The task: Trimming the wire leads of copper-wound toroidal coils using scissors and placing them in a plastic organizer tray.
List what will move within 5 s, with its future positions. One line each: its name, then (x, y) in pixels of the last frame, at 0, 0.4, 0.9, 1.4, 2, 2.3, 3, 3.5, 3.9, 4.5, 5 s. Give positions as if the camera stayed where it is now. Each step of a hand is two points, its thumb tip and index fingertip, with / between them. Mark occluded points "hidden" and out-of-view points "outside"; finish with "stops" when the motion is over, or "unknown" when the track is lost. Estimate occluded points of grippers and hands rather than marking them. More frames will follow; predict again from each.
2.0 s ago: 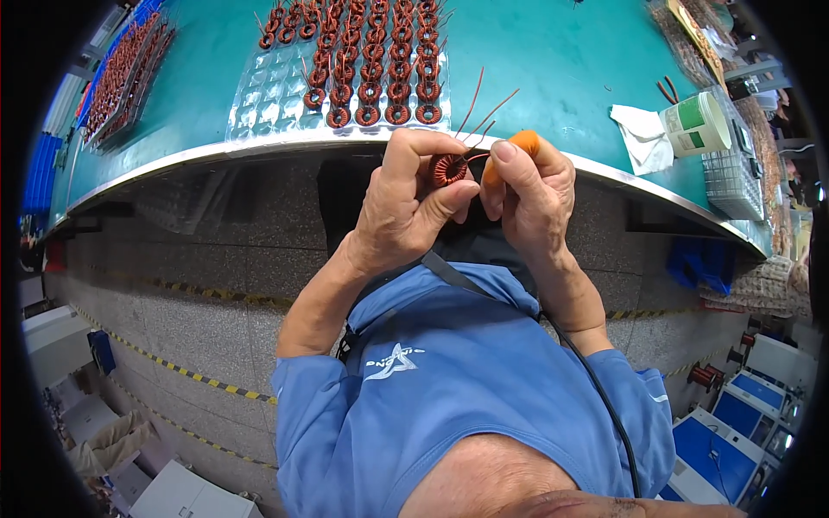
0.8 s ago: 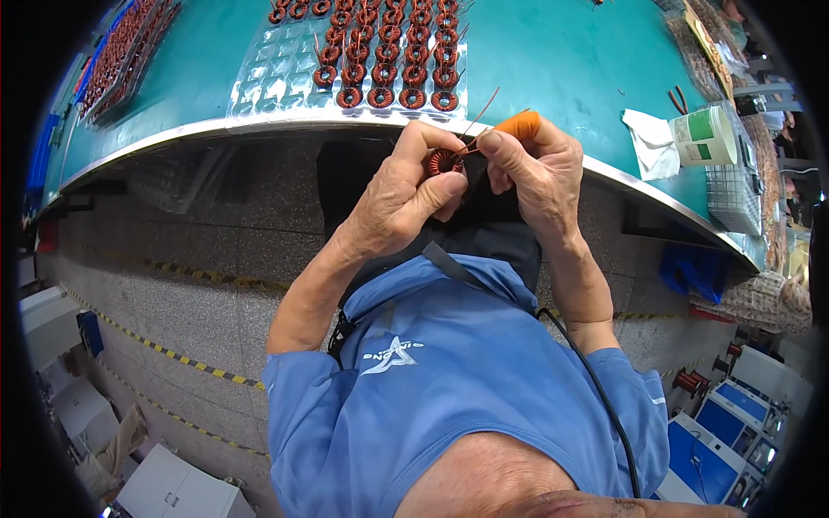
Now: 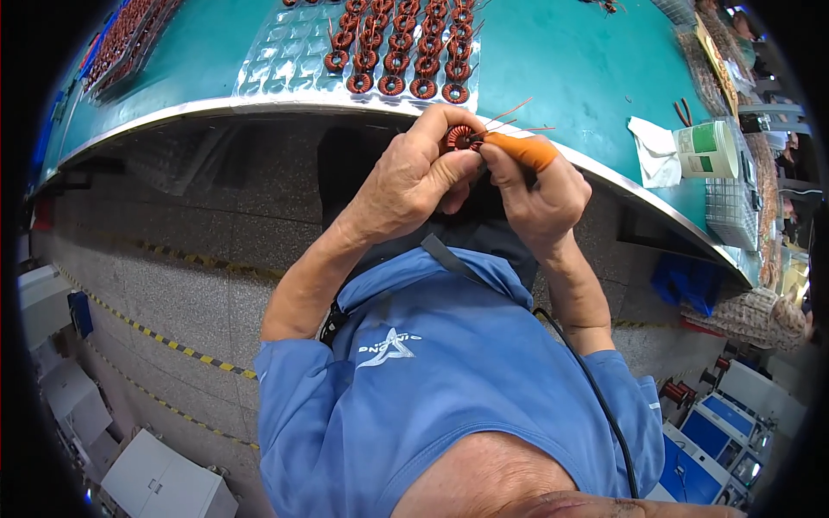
copper-wound toroidal coil: (461, 140) (463, 150) (467, 145) (463, 139) (458, 129) (377, 106) (438, 85) (491, 102) (315, 29) (330, 6) (332, 5)
left hand: (478, 156)/(481, 135) (477, 165)/(477, 139) (473, 166)/(487, 138) (471, 160)/(481, 123) (461, 144)/(476, 127) (386, 106)/(390, 98) (447, 105)/(430, 63) (505, 130)/(490, 73) (304, 23)/(314, 19) outside outside
right hand: (485, 150)/(500, 139) (492, 146)/(491, 139) (504, 168)/(534, 129) (498, 151)/(509, 131) (490, 146)/(494, 131) (501, 136)/(502, 119) (488, 90)/(484, 81) (521, 99)/(502, 90) (563, 105)/(556, 99) (570, 98)/(561, 96) outside

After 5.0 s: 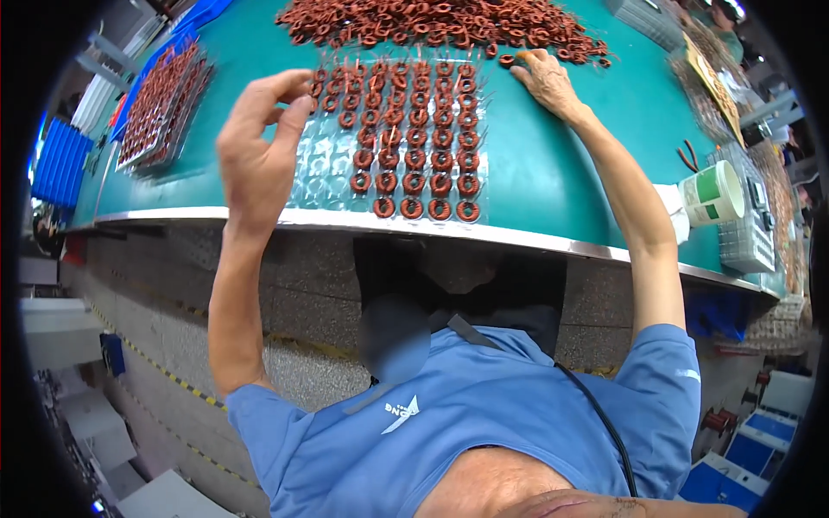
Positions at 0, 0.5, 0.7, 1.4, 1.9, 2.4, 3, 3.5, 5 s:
copper-wound toroidal coil: (506, 61) (543, 84) (566, 120) (534, 232) (526, 217) (496, 209) (492, 218) (484, 227) (473, 236)
left hand: (308, 100)/(310, 75) (286, 464)/(263, 441) (333, 485)/(310, 472) (538, 234)/(550, 212) (519, 202)/(534, 203) (512, 216)/(515, 182) (506, 226)/(511, 199) (484, 219)/(494, 213) (484, 234)/(488, 217)
right hand: (515, 68)/(523, 53) (559, 96)/(562, 91) (574, 131)/(582, 123) (562, 206)/(554, 180) (561, 187)/(553, 182) (554, 206)/(532, 192) (551, 193)/(536, 184) (531, 198)/(521, 205) (511, 208)/(519, 196)

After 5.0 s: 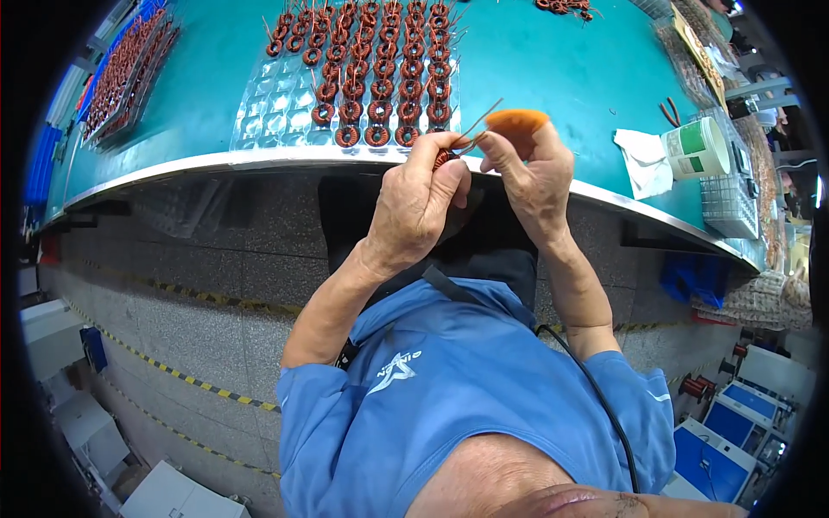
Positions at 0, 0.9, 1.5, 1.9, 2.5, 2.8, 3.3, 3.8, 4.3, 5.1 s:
copper-wound toroidal coil: (446, 161) (463, 182) (453, 163) (348, 141) (298, 67) (305, 74) stops
copper-wound toroidal coil: hidden hidden hidden hidden hidden hidden hidden hidden (514, 2) (550, 50)
copper-wound toroidal coil: hidden hidden hidden hidden hidden hidden hidden hidden (506, 0) (502, 53)
left hand: (458, 160)/(461, 144) (466, 200)/(470, 169) (456, 171)/(459, 146) (350, 140)/(355, 127) (303, 61)/(301, 60) (305, 66)/(305, 62) (298, 59)/(299, 64) (301, 65)/(300, 72) (270, 57)/(274, 57) (489, 65)/(496, 38)
right hand: (487, 133)/(496, 123) (489, 157)/(487, 164) (489, 139)/(486, 151) (493, 122)/(481, 130) (518, 122)/(505, 134) (503, 122)/(492, 133) (510, 56)/(508, 65) outside/(501, 3) outside (584, 44)/(564, 38)

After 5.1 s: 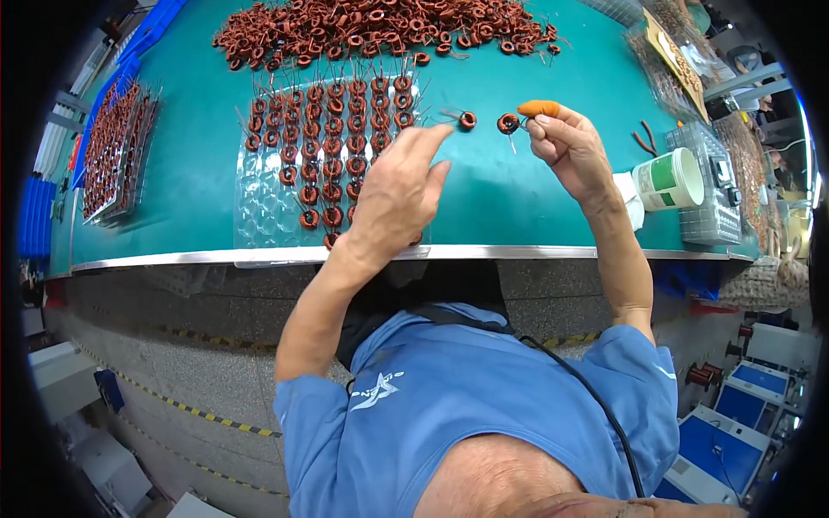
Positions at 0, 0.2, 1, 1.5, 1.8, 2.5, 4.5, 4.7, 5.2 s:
copper-wound toroidal coil: (508, 123) (517, 121) (451, 223) (417, 223) (391, 211) (403, 215) (375, 228) (373, 222) (387, 217)
left hand: (446, 164)/(451, 135) (465, 165)/(466, 122) (447, 203)/(452, 203) (420, 226)/(432, 206) (399, 206)/(416, 202) (417, 222)/(416, 199) (388, 237)/(382, 194) (384, 230)/(382, 198) (393, 223)/(402, 201)
right hand: (541, 113)/(522, 106) (547, 120)/(528, 111) (484, 194)/(475, 181) (440, 200)/(437, 186) (431, 215)/(430, 201) (421, 219)/(425, 210) (426, 191)/(406, 189) (420, 198)/(415, 193) (433, 175)/(423, 190)

